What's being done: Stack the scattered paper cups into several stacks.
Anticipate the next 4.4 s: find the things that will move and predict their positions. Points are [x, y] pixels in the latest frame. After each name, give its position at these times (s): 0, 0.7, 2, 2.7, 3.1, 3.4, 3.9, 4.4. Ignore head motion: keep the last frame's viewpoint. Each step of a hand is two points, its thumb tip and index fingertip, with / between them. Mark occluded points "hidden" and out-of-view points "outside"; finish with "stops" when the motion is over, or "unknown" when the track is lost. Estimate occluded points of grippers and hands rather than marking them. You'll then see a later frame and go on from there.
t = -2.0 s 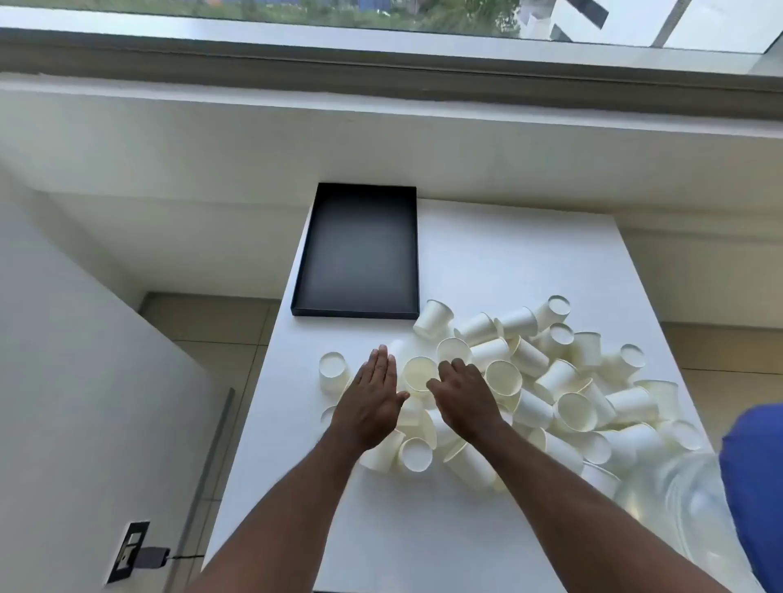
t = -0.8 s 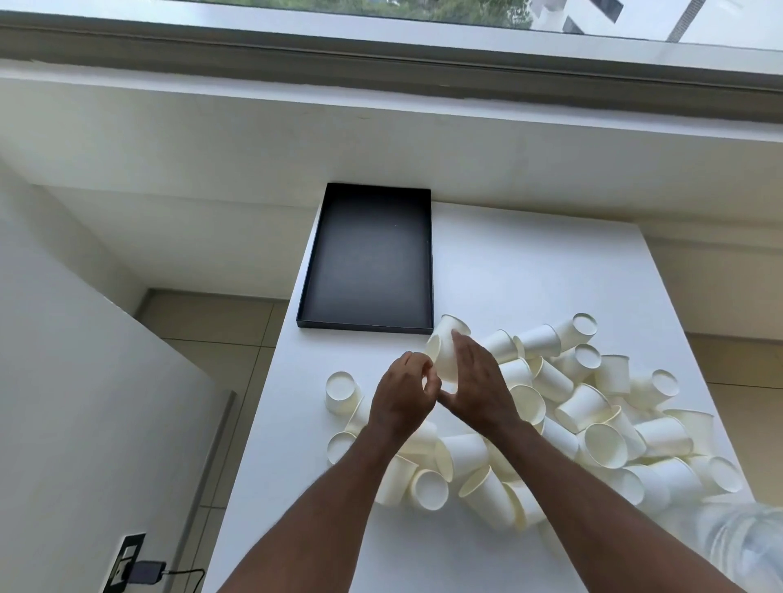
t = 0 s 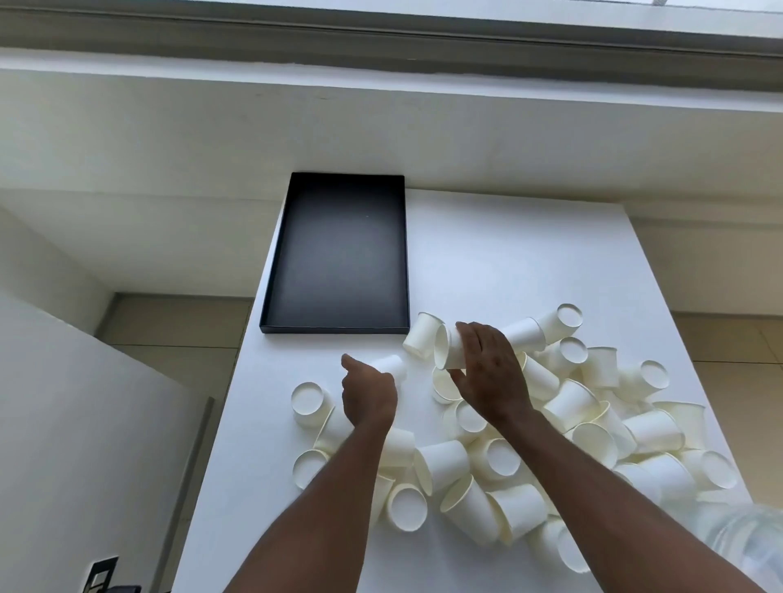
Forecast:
first stack of white paper cups: [455, 347] [426, 354] [393, 355] [389, 346] [408, 357] [405, 365] [391, 349] [387, 357]
white paper cup: [310, 403] [310, 403] [330, 328] hidden hidden hidden hidden hidden
white paper cup: [334, 429] [334, 429] [334, 429] [334, 429] [344, 440] [336, 390] [367, 339] hidden
left hand: [374, 378]/[355, 366] [403, 352]/[412, 329] [345, 333]/[320, 326] [375, 351]/[356, 333] [335, 421]/[330, 412] [318, 377]/[320, 364] [357, 340]/[376, 331] [295, 409]/[277, 446]
right hand: [455, 372]/[463, 331] [423, 379]/[422, 336] [391, 380]/[407, 340] [377, 361]/[406, 342] [399, 381]/[426, 355] [401, 391]/[422, 357] [390, 376]/[402, 336] [387, 384]/[401, 341]

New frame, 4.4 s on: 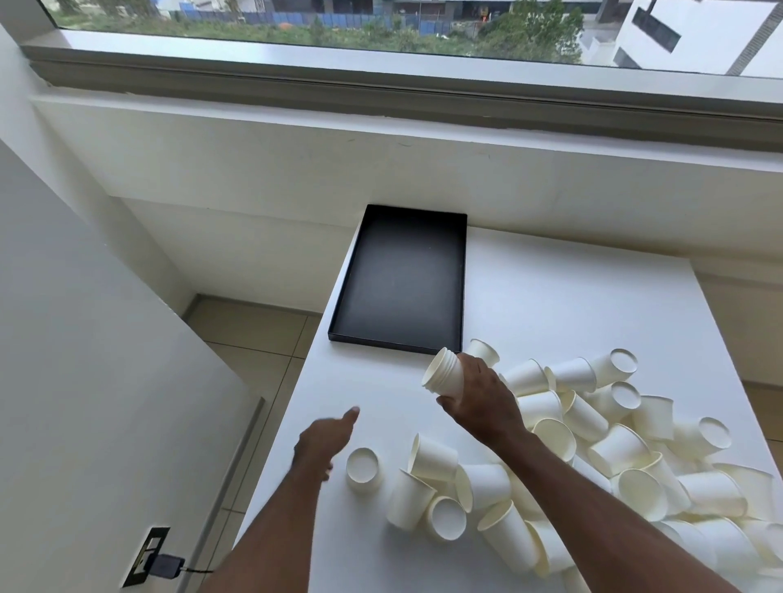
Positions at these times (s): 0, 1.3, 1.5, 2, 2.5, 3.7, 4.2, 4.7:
first stack of white paper cups: [444, 373] [432, 362] [422, 358] [360, 358] [325, 386] [303, 398] [326, 395] [357, 380]
white paper cup: [410, 500] [410, 500] [410, 500] [410, 500] [410, 500] [410, 500] [390, 364] hidden
left hand: [356, 408]/[335, 441] [425, 364]/[408, 355] [400, 381]/[407, 385] [341, 368]/[362, 365] [294, 377]/[306, 377] [274, 397]/[293, 388] [296, 382]/[310, 384] [329, 380]/[354, 375]
right hand: [442, 397]/[457, 360] [418, 368]/[442, 362] [403, 362]/[421, 353] [362, 380]/[385, 339] [433, 460]/[414, 417] [392, 468]/[409, 458] [417, 365]/[422, 386] [373, 413]/[406, 361]

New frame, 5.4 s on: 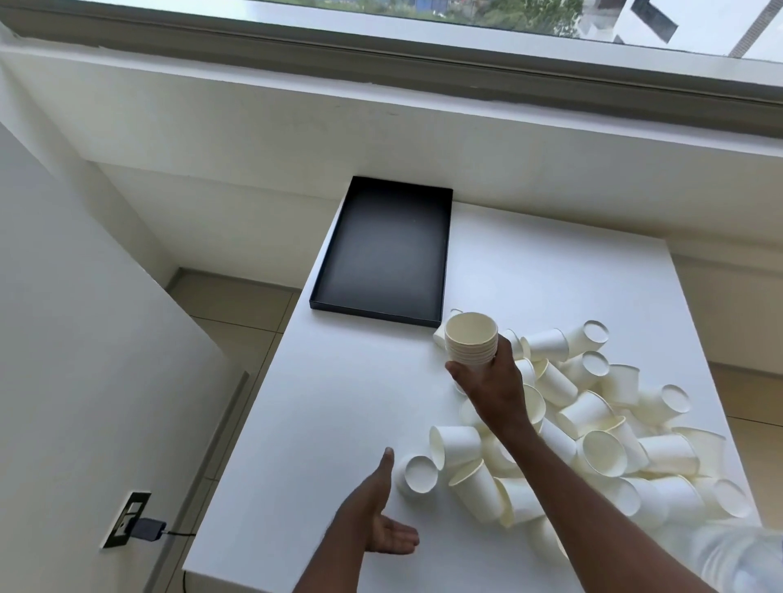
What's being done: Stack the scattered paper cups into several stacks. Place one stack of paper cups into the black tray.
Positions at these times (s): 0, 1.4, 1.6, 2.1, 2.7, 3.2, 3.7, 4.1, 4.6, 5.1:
first stack of white paper cups: [471, 342] [386, 368] [365, 377] [333, 370] [330, 364] [329, 347] [329, 289] [340, 279] stops
white paper cup: [455, 446] [455, 446] [455, 446] [445, 452] [358, 302] hidden hidden hidden hidden hidden
left hand: [399, 448]/[388, 508] [388, 381]/[398, 371] [371, 384]/[386, 369] [317, 375]/[338, 365] [319, 364]/[335, 359] [315, 338]/[324, 345] [318, 286]/[322, 282] [338, 268]/[338, 270] [343, 302]/[326, 290] [401, 345]/[387, 345]
right hand: [449, 365]/[479, 341] [373, 384]/[395, 360] [360, 405]/[370, 359] [467, 454]/[455, 450] [380, 306]/[381, 315] [327, 349]/[345, 317] [331, 304]/[346, 273] [328, 289]/[351, 293] [385, 303]/[398, 293] [456, 321]/[457, 316]

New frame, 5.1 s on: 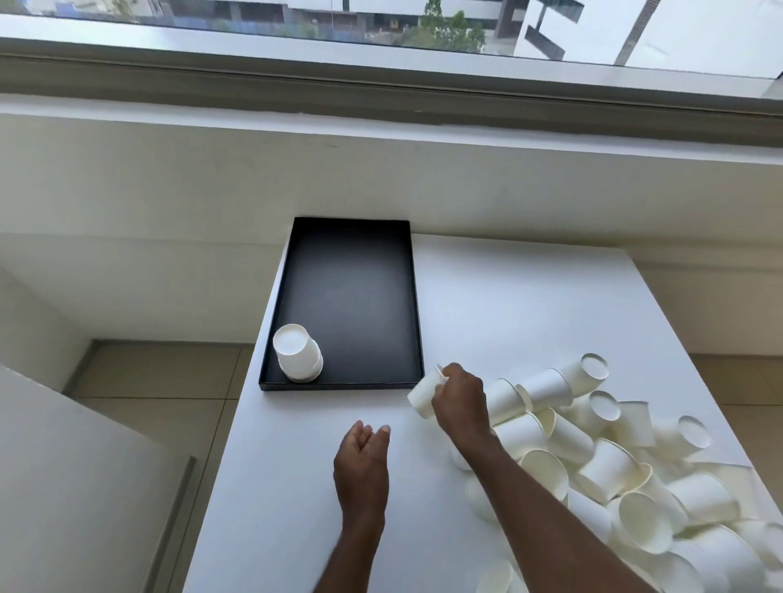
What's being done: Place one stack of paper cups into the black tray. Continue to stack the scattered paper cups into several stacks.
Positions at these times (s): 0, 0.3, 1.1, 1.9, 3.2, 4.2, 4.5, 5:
second stack of white paper cups: [428, 393] [396, 409] [349, 463] [361, 460] [383, 454] [384, 452] [380, 467] [382, 451]
white paper cup: [476, 444] [476, 444] [472, 422] hidden hidden hidden hidden hidden
white paper cup: [520, 435] [520, 435] [520, 435] [520, 435] [520, 435] [520, 435] [515, 443] [433, 414]
left hand: [385, 429]/[366, 428] [387, 407]/[417, 409] [353, 452]/[350, 448] [360, 456]/[364, 448] [380, 448]/[377, 441] [388, 446]/[382, 439] [382, 461]/[376, 456] [378, 444]/[378, 437]
right hand: [445, 385]/[445, 377] [408, 417]/[401, 412] [456, 470]/[462, 468] [442, 493]/[436, 454] [491, 474]/[517, 467] [491, 449]/[495, 429] [527, 444]/[538, 431] [472, 424]/[464, 412]

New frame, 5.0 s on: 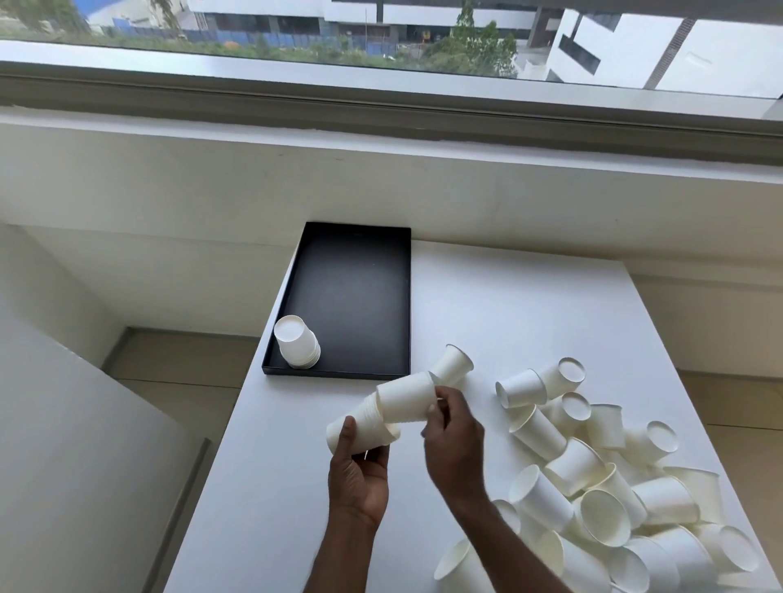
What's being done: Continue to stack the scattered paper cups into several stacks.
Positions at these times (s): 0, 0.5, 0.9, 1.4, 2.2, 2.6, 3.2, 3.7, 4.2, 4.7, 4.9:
second stack of white paper cups: [361, 428] [357, 422] [340, 425] [368, 416] [592, 423] [596, 430] [502, 455] [499, 429] [513, 441] [500, 462] [495, 460]
white paper cup: [503, 517] [503, 517] [503, 517] [503, 517] [503, 517] [504, 519] [480, 411] hidden hidden hidden hidden
white paper cup: [460, 570] [460, 570] [460, 570] [460, 570] [460, 570] [460, 570] [460, 570] [460, 570] [440, 521] [463, 430] hidden
left hand: [354, 419]/[357, 415] [356, 415]/[353, 413] [338, 419]/[335, 415] [361, 410]/[374, 410] [510, 470]/[470, 506] [522, 493]/[499, 508] [491, 431]/[469, 399] [469, 514]/[453, 494] [440, 509]/[426, 527] [455, 430]/[474, 438] [484, 452]/[488, 472]
right hand: [436, 407]/[430, 395] [402, 419]/[387, 405] [465, 369]/[466, 363] [398, 436]/[385, 415] [564, 440]/[597, 418] [567, 449]/[603, 425] [494, 478]/[516, 451] [480, 446]/[509, 429] [502, 471]/[527, 448] [495, 492]/[514, 455] [491, 493]/[508, 454]

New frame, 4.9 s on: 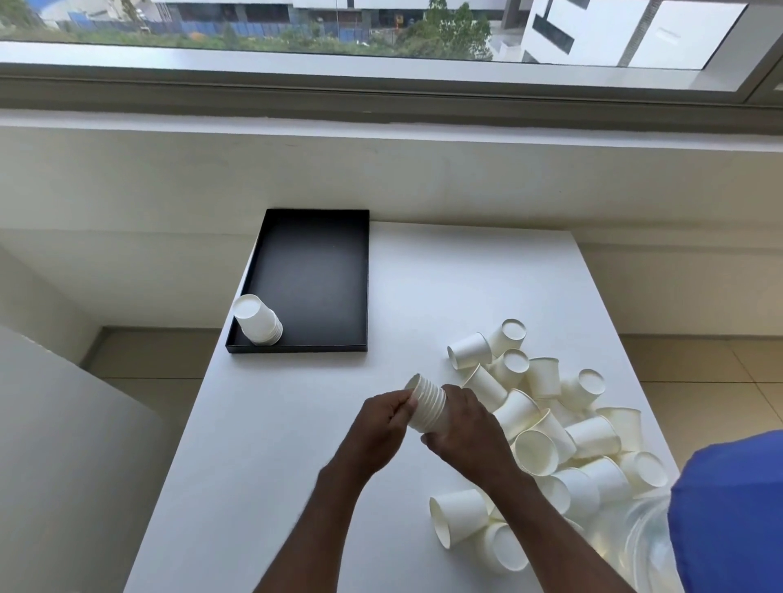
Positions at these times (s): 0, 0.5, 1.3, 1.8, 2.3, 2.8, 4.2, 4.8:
second stack of white paper cups: [428, 405] [451, 389] [423, 393] [410, 397] [373, 402] [354, 432] [369, 409] [371, 418]
white paper cup: [459, 516] [459, 516] [409, 378] hidden hidden hidden hidden hidden
white paper cup: [503, 547] [503, 547] [503, 547] [503, 547] [503, 547] [484, 537] hidden hidden
white paper cup: [510, 496] [510, 496] [510, 496] [510, 496] [510, 496] [510, 496] [498, 478] [424, 394]
left hand: [415, 397]/[422, 415] [436, 482]/[427, 517] [389, 383]/[401, 379] [383, 412]/[430, 422] [349, 408]/[376, 400] [336, 434]/[354, 427] [355, 408]/[360, 401] [363, 415]/[361, 409]
right hand: [426, 434]/[443, 401] [443, 418]/[468, 391] [421, 425]/[441, 399] [384, 411]/[428, 380] [401, 441]/[436, 418] outside/[497, 544] [497, 535]/[496, 511] [438, 410]/[435, 435]

